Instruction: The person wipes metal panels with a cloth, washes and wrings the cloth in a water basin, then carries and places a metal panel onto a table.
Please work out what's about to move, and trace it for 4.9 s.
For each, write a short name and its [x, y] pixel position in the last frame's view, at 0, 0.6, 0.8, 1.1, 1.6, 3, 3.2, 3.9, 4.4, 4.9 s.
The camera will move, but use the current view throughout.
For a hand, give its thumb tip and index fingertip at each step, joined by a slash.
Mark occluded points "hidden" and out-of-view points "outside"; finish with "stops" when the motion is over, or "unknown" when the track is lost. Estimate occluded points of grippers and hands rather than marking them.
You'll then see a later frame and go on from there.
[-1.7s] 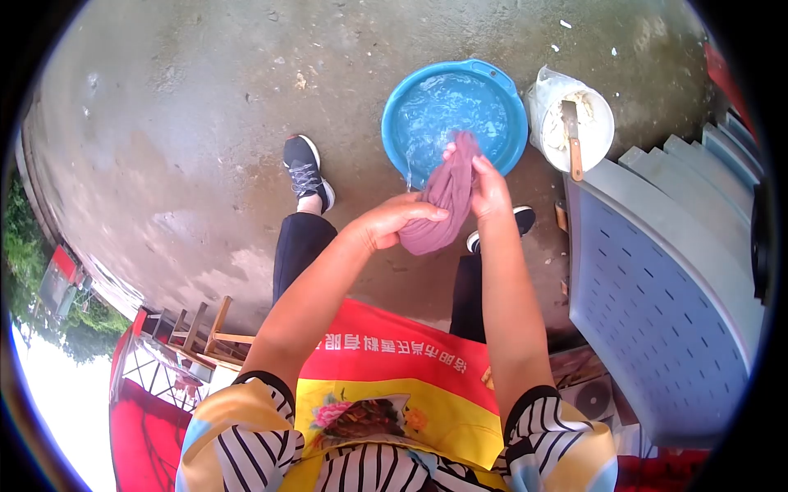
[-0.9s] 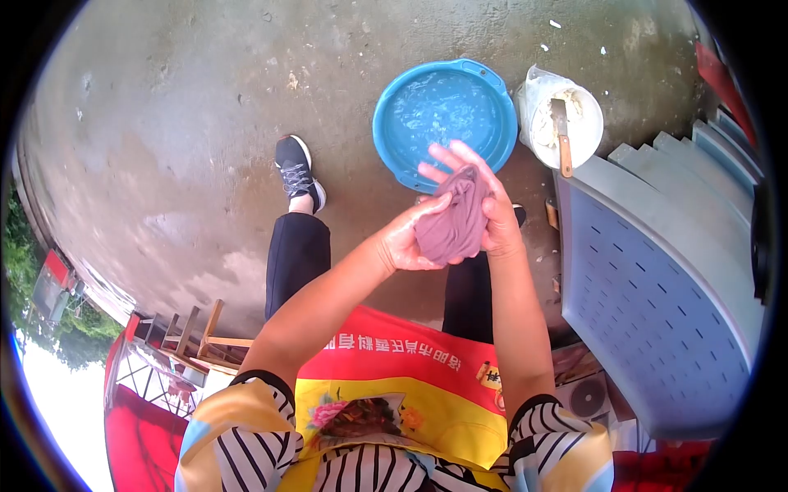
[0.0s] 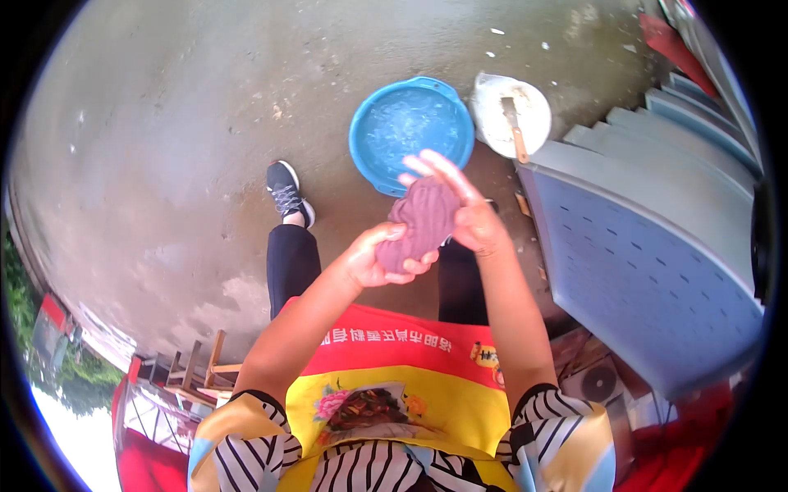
mauve cloth: [420, 221] [448, 398] [453, 383] [509, 426] [577, 471] hidden hidden [600, 469] [579, 456] [587, 439]
left hand: [402, 221]/[436, 232] [447, 433]/[446, 389] [474, 417]/[469, 374] [480, 338]/[470, 305] outside/[566, 442] outside outside [562, 472]/[571, 445] [568, 466]/[575, 437] [553, 469]/[580, 458]
right hand: [459, 210]/[427, 156] [441, 374]/[456, 358] [463, 358]/[481, 334] [506, 270]/[513, 258] [637, 461]/[658, 395] unknown

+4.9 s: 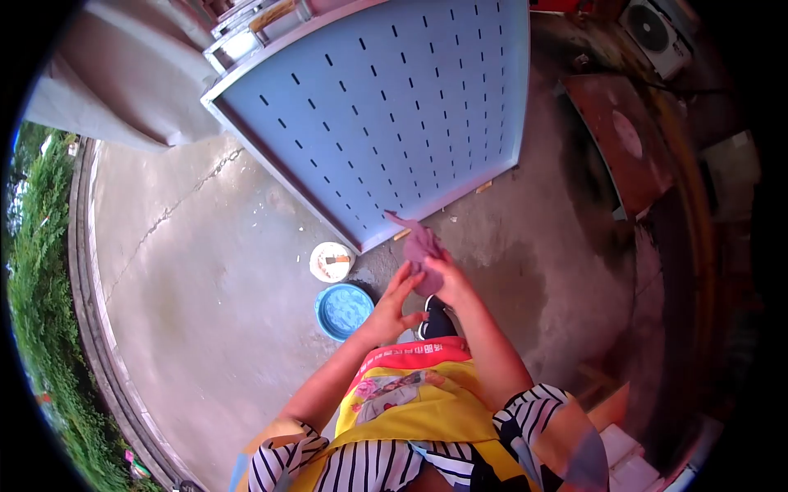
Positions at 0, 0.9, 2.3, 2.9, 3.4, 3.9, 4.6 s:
mauve cloth: [421, 252] [451, 86] [423, 212] [374, 238] [424, 215] [451, 214] [407, 121]
left hand: [419, 312]/[414, 274] [346, 251]/[341, 243] [372, 271]/[368, 265] [374, 344]/[371, 342] [375, 338]/[373, 336] [382, 275]/[378, 273] [342, 95]/[363, 101]
right hand: [428, 258]/[423, 236] [450, 77]/[456, 71] [417, 205]/[416, 198] [368, 241]/[366, 231] [428, 221]/[427, 216] [454, 212]/[450, 211] [471, 89]/[443, 99]

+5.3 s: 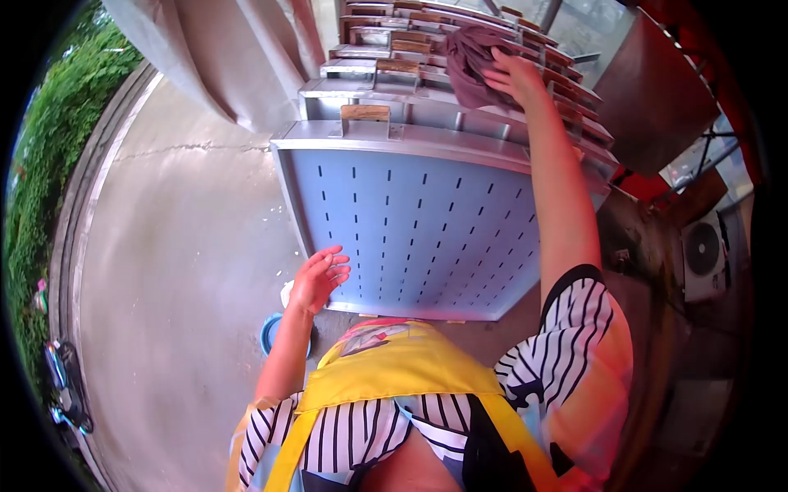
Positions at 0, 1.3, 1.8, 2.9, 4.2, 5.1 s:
mauve cloth: [475, 66] [476, 88] stops
perforated metal tray panel with wooden handles: [425, 224] [425, 224] [425, 224] [395, 275] [439, 373] [447, 369]
left hand: [328, 260]/[338, 251] [322, 285]/[332, 285] [264, 272]/[277, 260] [270, 308]/[258, 285] [314, 371]/[319, 365] [302, 271]/[309, 267]
right hand: [492, 55]/[494, 56] [516, 145]/[521, 144] [339, 204]/[335, 192] [352, 203]/[339, 199] [502, 404]/[492, 394] [479, 391]/[487, 393]

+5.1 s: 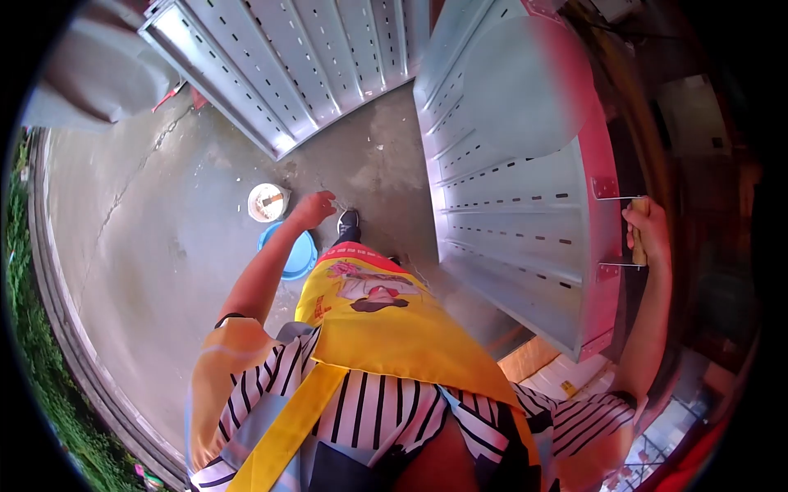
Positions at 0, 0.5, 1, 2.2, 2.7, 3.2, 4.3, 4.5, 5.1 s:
perforated metal tray panel with wooden handles: [517, 191] [519, 159] [513, 137] [479, 102] [475, 98] [477, 91] [482, 76] [469, 68] [445, 72]
left hand: [333, 208]/[334, 197] [429, 71]/[439, 59] [546, 17]/outside outside outside outside outside outside outside
right hand: [627, 208]/[630, 206] [639, 241]/[646, 236] [652, 229]/[657, 224] [490, 132]/[491, 130] [490, 129]/[492, 130] [460, 143]/[459, 142] [432, 124]/[432, 123] [418, 150]/[418, 148] [427, 156]/[427, 153]

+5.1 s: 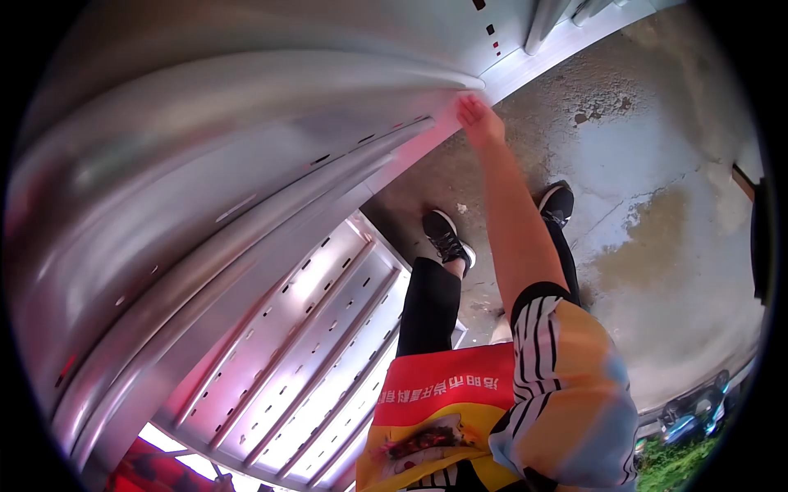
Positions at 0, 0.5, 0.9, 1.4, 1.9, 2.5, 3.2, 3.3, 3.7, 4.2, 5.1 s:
perforated metal tray panel with wooden handles: [246, 148] [225, 72] hidden hidden hidden hidden hidden hidden hidden hidden hidden
right hand: [468, 105]/[459, 101] [525, 213]/[527, 199] [720, 332]/[724, 308] unknown

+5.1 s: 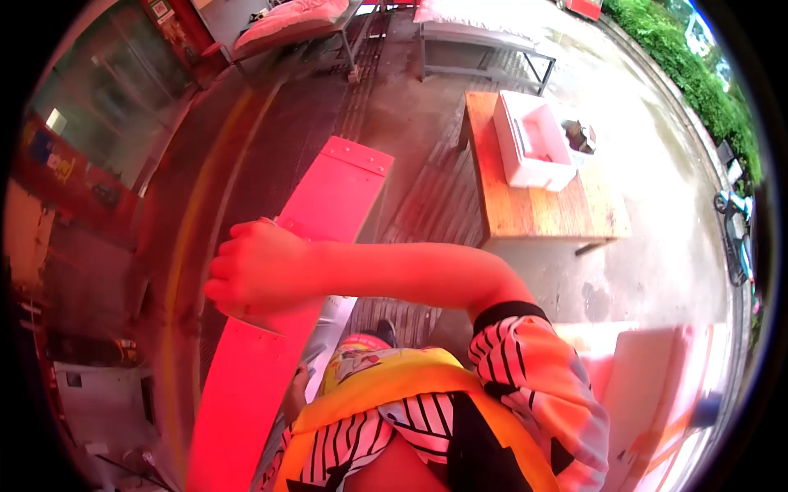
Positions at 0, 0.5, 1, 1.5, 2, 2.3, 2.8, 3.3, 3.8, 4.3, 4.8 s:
perforated metal tray panel with wooden handles: [283, 326] [335, 109] [381, 38] [426, 13] [459, 12] [476, 16] [492, 1] outside outside [494, 1] [488, 9]
left hand: [283, 360]/[285, 360] [308, 170]/[310, 168] [370, 59]/[371, 59] [436, 25]/[437, 25] [480, 18]/[481, 19] [495, 26]/[495, 28] outside outside outside outside [457, 2]/[459, 6]
right hand: [238, 295]/[244, 284] [359, 15]/[368, 12] outside outside outside outside outside outside outside outside [498, 8]/[496, 10]

